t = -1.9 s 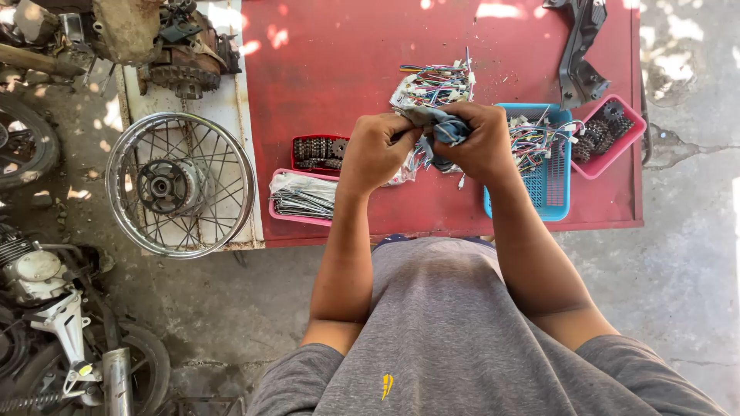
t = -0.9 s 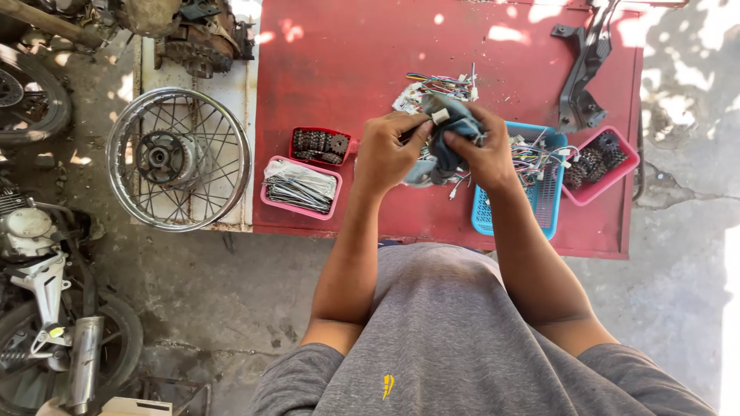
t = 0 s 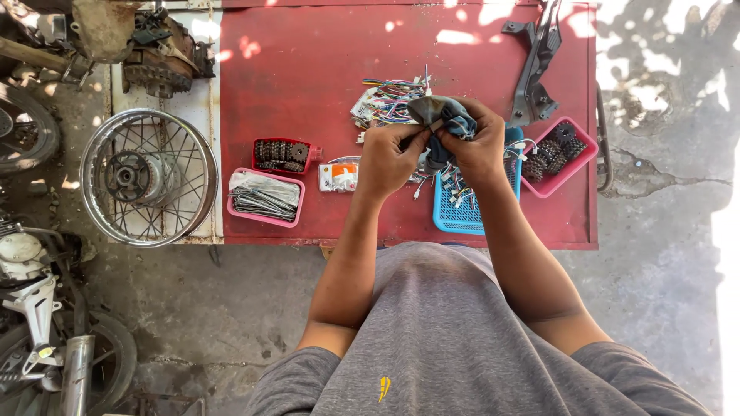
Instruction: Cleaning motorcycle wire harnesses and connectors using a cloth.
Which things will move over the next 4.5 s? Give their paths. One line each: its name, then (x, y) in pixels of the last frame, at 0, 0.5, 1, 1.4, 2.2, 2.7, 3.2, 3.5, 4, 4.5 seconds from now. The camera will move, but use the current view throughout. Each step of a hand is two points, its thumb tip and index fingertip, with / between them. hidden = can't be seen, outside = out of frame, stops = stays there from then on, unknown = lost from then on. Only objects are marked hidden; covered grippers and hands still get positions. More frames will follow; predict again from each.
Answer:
blue-grey cleaning cloth: (445, 122) (464, 114) (444, 129) (461, 108) (466, 118) (495, 104) (457, 130) (499, 106) (452, 128) (463, 130)
white connector with short wires: (435, 126) (436, 123) (426, 122) (419, 120) (448, 128) (433, 117) (429, 111) (426, 108) hidden hidden
left hand: (426, 133)/(427, 128) (428, 130)/(430, 128) (421, 137)/(417, 139) (411, 125)/(411, 121) (439, 135)/(436, 129) (426, 121)/(423, 123) (442, 129)/(444, 134) (416, 113)/(424, 117) (444, 121)/(445, 139) (448, 124)/(449, 120)
right hand: (436, 131)/(442, 104) (462, 118)/(467, 96) (435, 143)/(436, 112) (463, 106)/(466, 89) (474, 93)/(472, 96) (507, 83)/(510, 83) (452, 114)/(453, 107) (541, 80)/(523, 65) (464, 114)/(447, 115) (460, 116)/(456, 115)

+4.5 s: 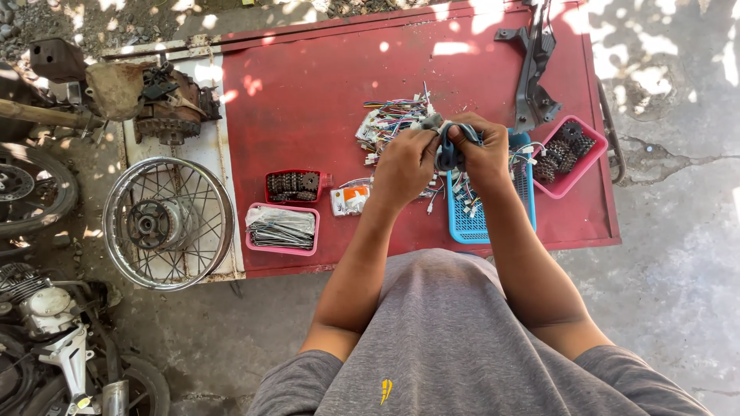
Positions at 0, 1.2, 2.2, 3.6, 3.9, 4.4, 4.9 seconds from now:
blue-grey cleaning cloth: (453, 141) (493, 192) (400, 204) (399, 197) (411, 144) (409, 150) (409, 166)
white connector with short wires: hidden hidden hidden (381, 146) (384, 124) (386, 125) (400, 132)
left hand: (436, 139)/(437, 134) (444, 177)/(441, 165) (388, 207)/(394, 211) (381, 154)/(385, 156) (381, 140)/(387, 139) (386, 140)/(389, 141) (392, 151)/(391, 153)
right hand: (448, 129)/(444, 128) (494, 179)/(512, 162) (401, 204)/(400, 196) (402, 192)/(392, 180) (423, 133)/(418, 132) (420, 127)/(403, 140) (406, 143)/(405, 144)

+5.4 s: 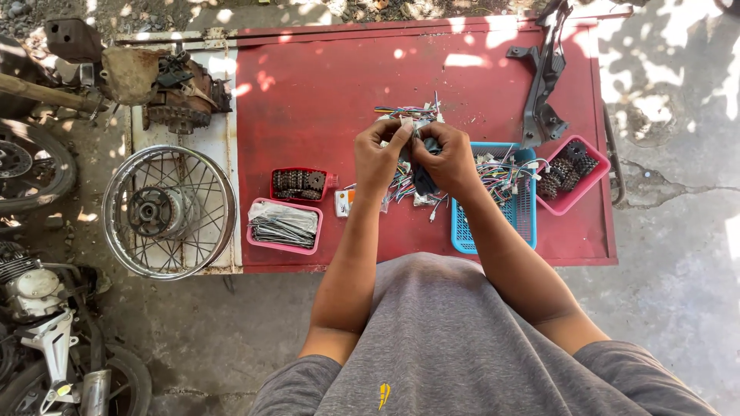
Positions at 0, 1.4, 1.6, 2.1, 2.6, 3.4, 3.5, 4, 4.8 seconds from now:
blue-grey cleaning cloth: (424, 168) (421, 119) (422, 112) (425, 114) (413, 153) (421, 176) (423, 178) (411, 181) (438, 129)
white connector with short wires: (408, 124) (380, 110) (384, 114) (390, 119) (368, 119) (397, 127) (392, 122) (411, 127) (428, 122)
left hand: (407, 125)/(410, 125) (393, 107)/(389, 102) (398, 111)/(394, 108) (405, 116)/(403, 116) (379, 112)/(379, 114) (407, 126)/(406, 132) (404, 122)/(404, 126) (411, 121)/(417, 124) (425, 135)/(430, 134)
right hand: (415, 141)/(417, 141) (407, 136)/(411, 124) (404, 132)/(410, 119) (411, 131)/(417, 121) (406, 151)/(411, 144) (415, 147)/(415, 144) (417, 148)/(416, 145) (412, 141)/(409, 140) (459, 116)/(450, 103)

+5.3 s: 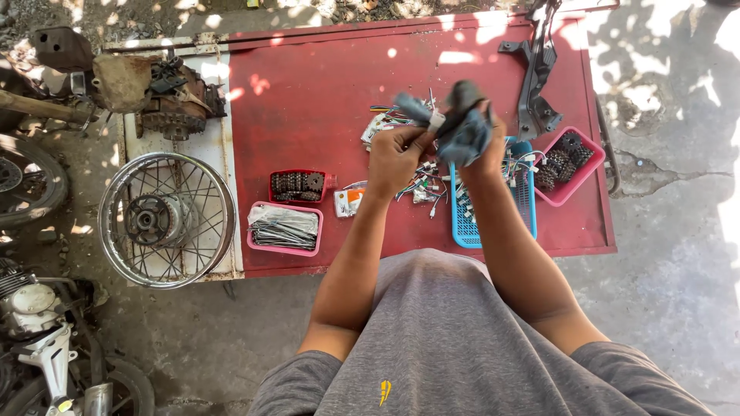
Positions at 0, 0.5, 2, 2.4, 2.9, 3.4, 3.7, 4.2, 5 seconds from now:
blue-grey cleaning cloth: (456, 125) (448, 122) (457, 139) (477, 127) (449, 135) (450, 131) (457, 132) (487, 122) (461, 130)
white connector with short wires: (436, 120) hidden (446, 139) (445, 129) (443, 130) (448, 123) (450, 124) (453, 125) (470, 129)
left hand: (431, 134)/(436, 135) (440, 153)/(444, 153) (443, 157)/(440, 159) (439, 144)/(437, 139) (436, 148)/(435, 141) (435, 145)/(439, 132) (446, 150)/(448, 136) (446, 142)/(442, 134) (450, 158)/(450, 142)
right hand: (491, 102)/(466, 99) (461, 115)/(457, 114) (453, 141)/(459, 124) (487, 126)/(479, 115) (451, 130)/(448, 125) (456, 129)/(452, 112) (464, 127)/(459, 130) (503, 113)/(496, 114) (471, 131)/(468, 127)

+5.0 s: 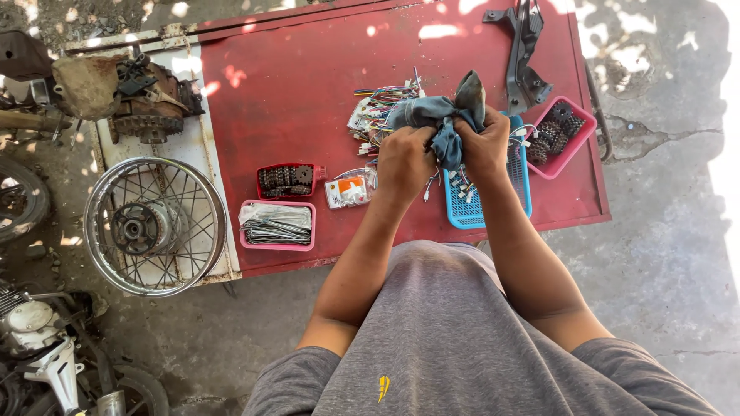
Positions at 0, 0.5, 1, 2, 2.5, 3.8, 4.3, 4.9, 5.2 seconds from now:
blue-grey cleaning cloth: (446, 118) (496, 119) (512, 175) (533, 181) (472, 188) (413, 213) (433, 189) (491, 140) (454, 135)
white connector with short wires: (454, 118) (466, 120) (492, 141) (483, 156) (464, 162) hidden hidden hidden hidden
white connector with short wires: hidden hidden hidden hidden hidden (411, 192) (393, 176) (401, 131) hidden
left hand: (436, 150)/(435, 133) (462, 133)/(457, 134) (486, 146)/(481, 144) (486, 160)/(485, 151) (425, 185)/(426, 177) (409, 197)/(407, 190) (393, 181)/(392, 176) (402, 140)/(406, 136) (446, 142)/(451, 140)
right hand: (456, 118)/(453, 114) (520, 104)/(512, 100) (501, 143)/(497, 136) (510, 155)/(516, 141) (464, 163)/(465, 157) (412, 193)/(410, 185) (448, 163)/(439, 166) (524, 128)/(506, 118) (457, 136)/(449, 139)

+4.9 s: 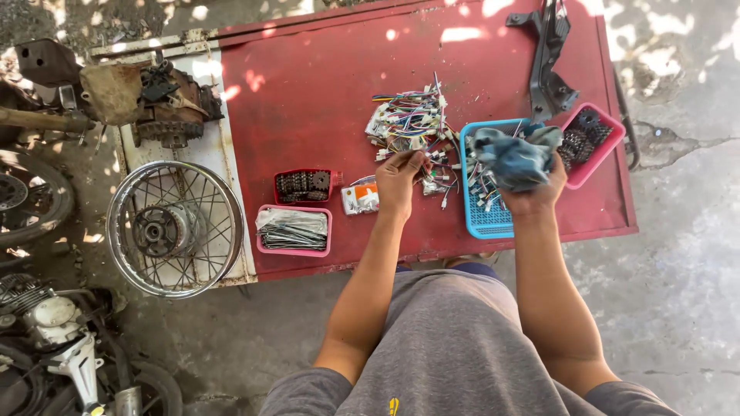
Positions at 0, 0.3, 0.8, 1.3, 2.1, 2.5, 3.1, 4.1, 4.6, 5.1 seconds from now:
blue-grey cleaning cloth: (516, 156) (476, 151) (490, 150) (466, 147) (450, 165) (461, 150) (455, 159) (454, 155) (449, 159) (504, 112)
white connector with short wires: (417, 144) hidden hidden hidden (436, 141) (451, 128) (445, 137) (445, 123) (390, 126) (391, 127)
left hand: (419, 154)/(422, 150) (467, 158)/(472, 155) (480, 175)/(482, 174) (467, 167)/(469, 164) (440, 146)/(446, 143) (453, 142)/(445, 123) (444, 145)/(444, 131) (423, 132)/(438, 120) (393, 124)/(409, 113) (405, 124)/(422, 113)
right hand: (554, 144)/(534, 133) (479, 151)/(470, 154) (512, 135)/(493, 140) (476, 137)/(469, 140) (446, 159)/(454, 168) (451, 141)/(457, 156) (451, 157)/(452, 159) (448, 152)/(452, 155) (449, 163)/(460, 168) (512, 108)/(506, 114)

